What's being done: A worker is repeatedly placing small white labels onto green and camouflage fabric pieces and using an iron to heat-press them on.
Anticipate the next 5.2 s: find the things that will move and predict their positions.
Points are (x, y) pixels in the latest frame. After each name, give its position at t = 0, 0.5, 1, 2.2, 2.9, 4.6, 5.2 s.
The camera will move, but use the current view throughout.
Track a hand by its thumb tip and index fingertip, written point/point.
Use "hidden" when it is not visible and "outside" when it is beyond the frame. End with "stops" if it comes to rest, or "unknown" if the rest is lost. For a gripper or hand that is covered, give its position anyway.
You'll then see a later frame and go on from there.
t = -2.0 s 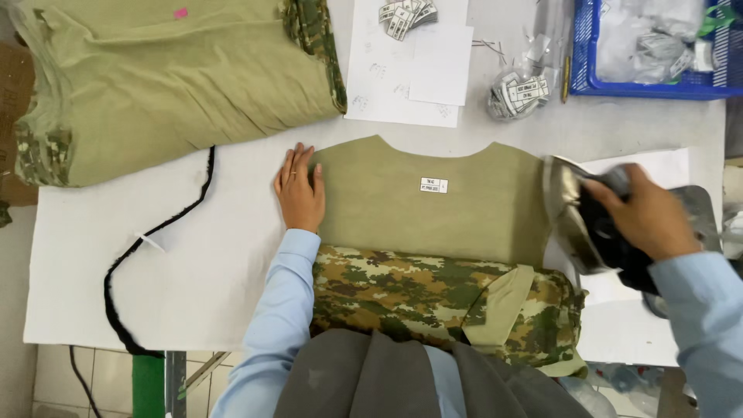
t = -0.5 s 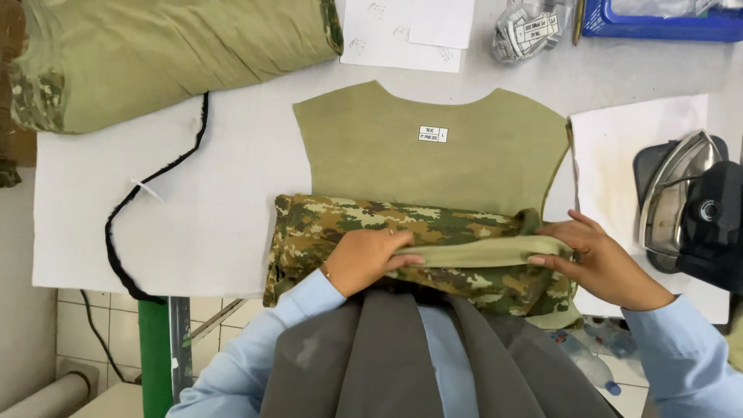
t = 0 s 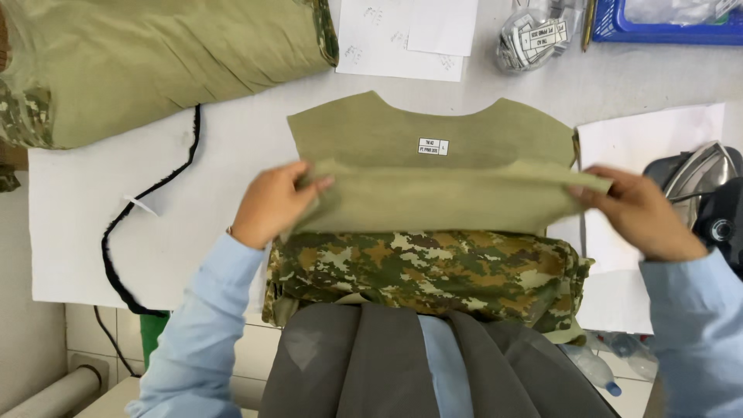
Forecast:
black and silver steam iron: (705, 197) (705, 197) (705, 197) (705, 197) (705, 197) (666, 194) (547, 160)
green and camouflage shirt panel: (447, 197) (441, 166) (428, 165) stops
small white printed label: hidden hidden (546, 38) (431, 154) (444, 157) (437, 144) (437, 144)
left hand: (335, 187)/(304, 203) (357, 105)/(349, 103) (380, 136)/(375, 99) (425, 166)/(422, 172) (440, 171)/(428, 171) (335, 131)/(319, 104) (315, 133)/(299, 105)
right hand: (578, 196)/(567, 196) (552, 124)/(564, 120) (543, 53)/(567, 30) (559, 131)/(560, 117) (474, 156)/(491, 132) (661, 163)/(691, 144) (527, 140)/(547, 117)

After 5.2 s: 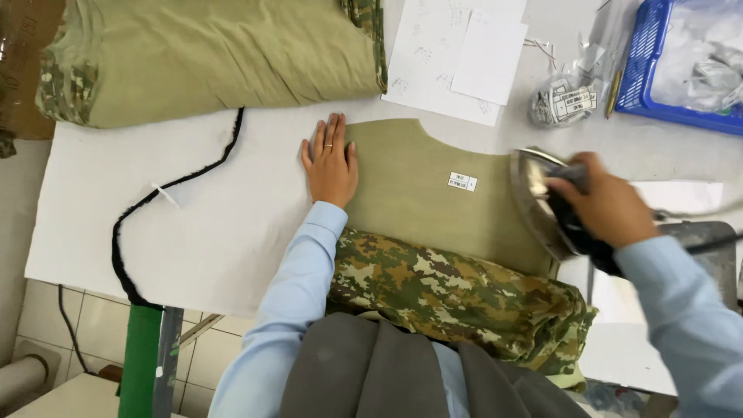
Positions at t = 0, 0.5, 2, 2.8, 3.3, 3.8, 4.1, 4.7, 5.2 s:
black and silver steam iron: (563, 211) hidden (700, 283) stops
green and camouflage shirt panel: hidden hidden (443, 325) (463, 317) (450, 312) (467, 207) (466, 205) (460, 202) (460, 202)
small white printed label: hidden hidden hidden hidden hidden hidden hidden (583, 110) (444, 177)
left hand: (351, 153)/(342, 125) (370, 168)/(361, 139) (401, 333)/(397, 329) (444, 320)/(445, 298) (352, 297)/(364, 289) (401, 143)/(391, 132) (397, 130)/(385, 125) (411, 164)/(407, 127) (449, 188)/(442, 188)

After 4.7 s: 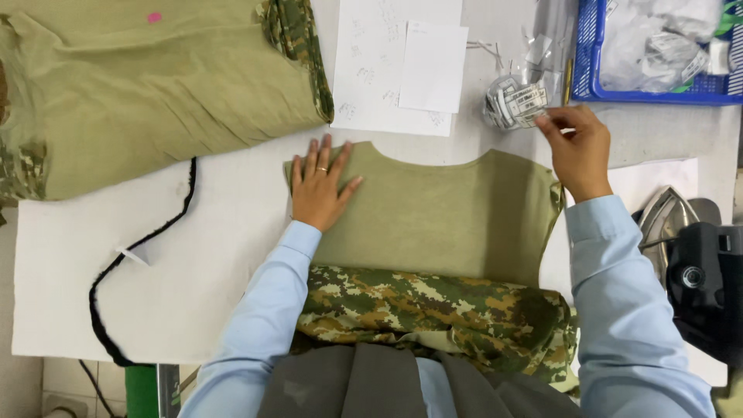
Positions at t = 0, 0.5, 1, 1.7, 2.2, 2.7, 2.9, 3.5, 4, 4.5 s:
black and silver steam iron: (691, 267) (691, 267) (691, 267) (691, 267) (691, 267) (665, 252) (470, 217) (644, 258) (688, 277) (688, 277)
green and camouflage shirt panel: hidden hidden hidden hidden hidden hidden hidden hidden (421, 343) (433, 315)
small white printed label: (529, 107) (402, 195) (422, 229) (421, 201) stops
left hand: (365, 187)/(355, 151) (406, 207)/(401, 206) (419, 233)/(414, 232) (406, 212)/(368, 163) (404, 206)/(372, 161) (327, 190)/(307, 162) (313, 189)/(301, 163) (309, 190)/(296, 165) (393, 280)/(392, 266) (376, 318)/(380, 309)
right hand: (534, 129)/(540, 125) (511, 201)/(516, 191) (431, 229)/(430, 217) (434, 207)/(458, 201) (447, 212)/(469, 197) (672, 219)/(705, 219) (450, 224)/(472, 198) (645, 209)/(653, 226) (508, 317)/(519, 294) (475, 329)/(474, 313)

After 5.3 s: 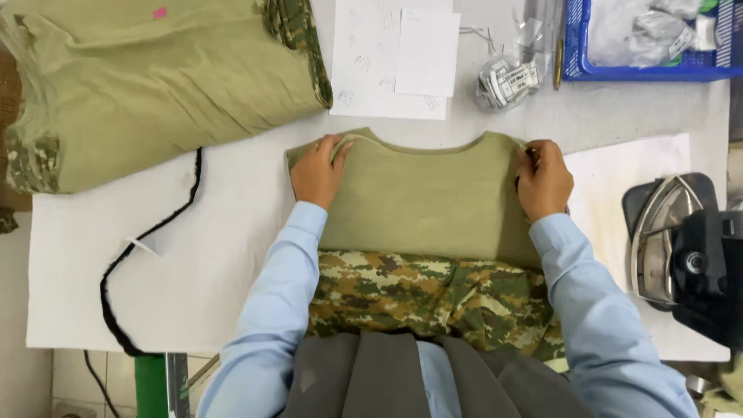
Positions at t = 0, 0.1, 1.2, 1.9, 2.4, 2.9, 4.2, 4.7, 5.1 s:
black and silver steam iron: (687, 253) (687, 253) (687, 253) (687, 253) (687, 253) (687, 253) (687, 253) (693, 253) (452, 189)
small white printed label: hidden hidden (519, 69) (410, 186) (403, 193) (408, 179) (417, 180) stops
left hand: (349, 152)/(338, 149) (348, 147)/(336, 146) (376, 172)/(353, 139) (416, 191)/(416, 189) (403, 194)/(398, 184) (414, 187)/(398, 168) (403, 191)/(369, 146) (329, 169)/(313, 140) (310, 165)/(298, 142)
right hand: (519, 162)/(527, 155) (523, 158)/(529, 151) (527, 84)/(538, 76) (467, 198)/(474, 169) (503, 152)/(505, 139) (420, 196)/(422, 184) (431, 189)/(459, 176) (714, 200)/(723, 216) (410, 200)/(426, 178)

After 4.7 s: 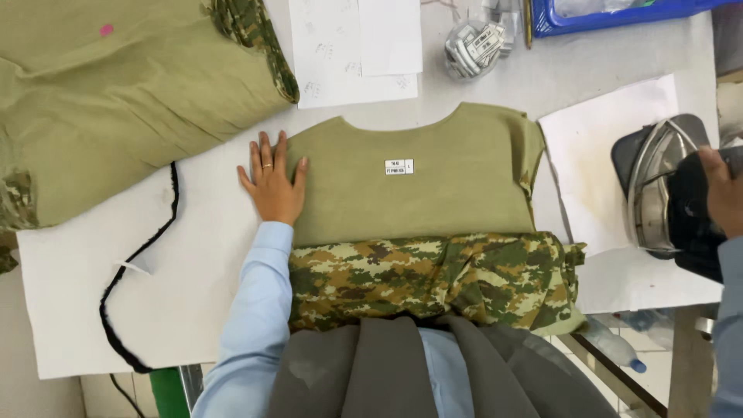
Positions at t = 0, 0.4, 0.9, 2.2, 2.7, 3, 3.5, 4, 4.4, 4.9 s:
black and silver steam iron: (685, 197) (430, 169) (560, 169) (671, 190) stops
green and camouflage shirt panel: hidden hidden hidden (428, 253) (409, 183) stops
small white printed label: hidden hidden hidden hidden hidden hidden (479, 40) (474, 38) (426, 181) (404, 161)
left hand: (305, 167)/(283, 139) (284, 166)/(268, 143) (281, 167)/(267, 147) (400, 283)/(394, 261) (338, 163)/(324, 159) (318, 138)/(312, 147) (315, 127)/(312, 108) (344, 163)/(305, 132) (356, 165)/(330, 134) (390, 174)/(347, 132)
right hand: (700, 140)/(712, 155) (387, 186)/(401, 161) (540, 136)/(565, 122) (452, 270)/(458, 247) (490, 141)/(510, 129) (504, 124)/(519, 123) (492, 52)/(496, 48) (476, 55)/(480, 39) (428, 177)/(439, 162) (414, 165)/(429, 152)

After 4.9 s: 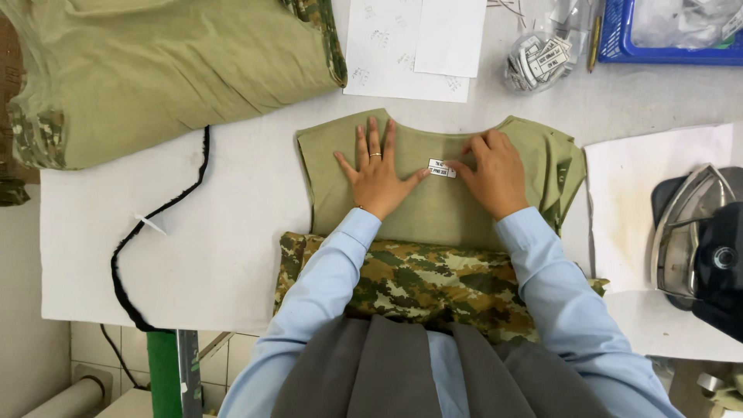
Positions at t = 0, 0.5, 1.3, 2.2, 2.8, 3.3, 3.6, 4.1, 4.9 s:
black and silver steam iron: (702, 244) (702, 244) (707, 250) (604, 205) (704, 239) stops
green and camouflage shirt panel: hidden hidden hidden hidden hidden hidden hidden (449, 287) (443, 188)
clear plastic packet of labels: (710, 16) (710, 16) (710, 16) (710, 16) (710, 16) outside (739, 21) stops
left hand: (427, 180)/(393, 129) (424, 180)/(392, 129) (357, 155)/(338, 127) (324, 146)/(324, 125) (329, 147)/(329, 128) (332, 144)/(336, 129) (333, 146)/(335, 133) (449, 316)/(441, 286) (358, 151)/(349, 143)
right hand: (452, 175)/(471, 164) (454, 176)/(477, 174) outside/(718, 203) (593, 174)/(623, 162) outside outside outside (461, 292)/(466, 295) (536, 162)/(551, 156)

